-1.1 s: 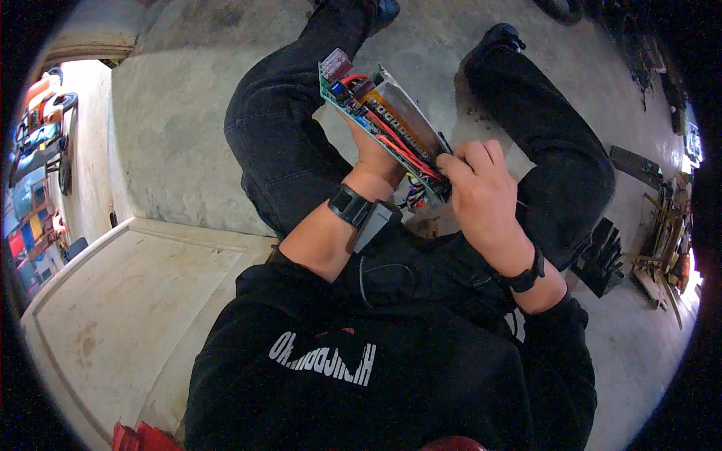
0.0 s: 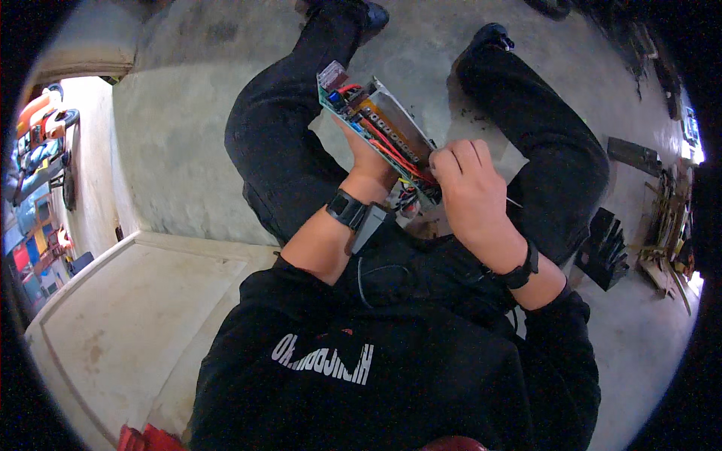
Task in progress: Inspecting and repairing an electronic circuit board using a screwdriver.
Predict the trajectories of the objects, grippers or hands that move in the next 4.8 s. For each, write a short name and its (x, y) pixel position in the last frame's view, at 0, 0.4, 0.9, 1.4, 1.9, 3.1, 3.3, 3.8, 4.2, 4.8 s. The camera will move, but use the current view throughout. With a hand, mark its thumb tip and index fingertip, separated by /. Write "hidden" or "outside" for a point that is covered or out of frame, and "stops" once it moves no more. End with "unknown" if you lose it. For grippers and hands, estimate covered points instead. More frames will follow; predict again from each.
green-handled screwdriver: hidden hidden (517, 186) (489, 178) (479, 180) (469, 186) (463, 185) (461, 181) (463, 179) (458, 186)
left hand: (333, 107)/(382, 103) (356, 104)/(386, 102) (366, 109)/(393, 108) unknown
right hand: (444, 174)/(438, 159) (452, 173)/(446, 153) (516, 210)/(543, 165) (481, 193)/(493, 163) (474, 200)/(481, 162) (469, 208)/(469, 179) (469, 210)/(460, 192) (461, 202)/(454, 172) (459, 196)/(457, 163) (461, 204)/(446, 184)

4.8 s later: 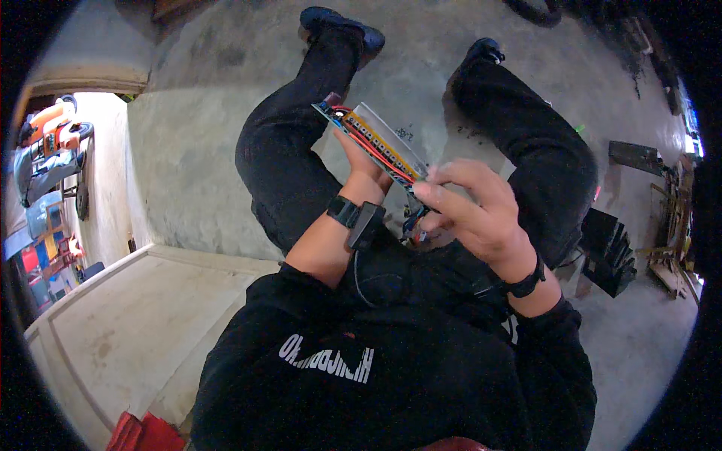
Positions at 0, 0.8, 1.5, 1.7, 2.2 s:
green-handled screwdriver: (434, 192) (427, 203) (423, 205) (423, 202) (422, 193)
right hand: (442, 210)/(420, 188) (431, 230)/(409, 218) (418, 218)/(410, 193) (423, 218)/(408, 193) (434, 214)/(401, 204)

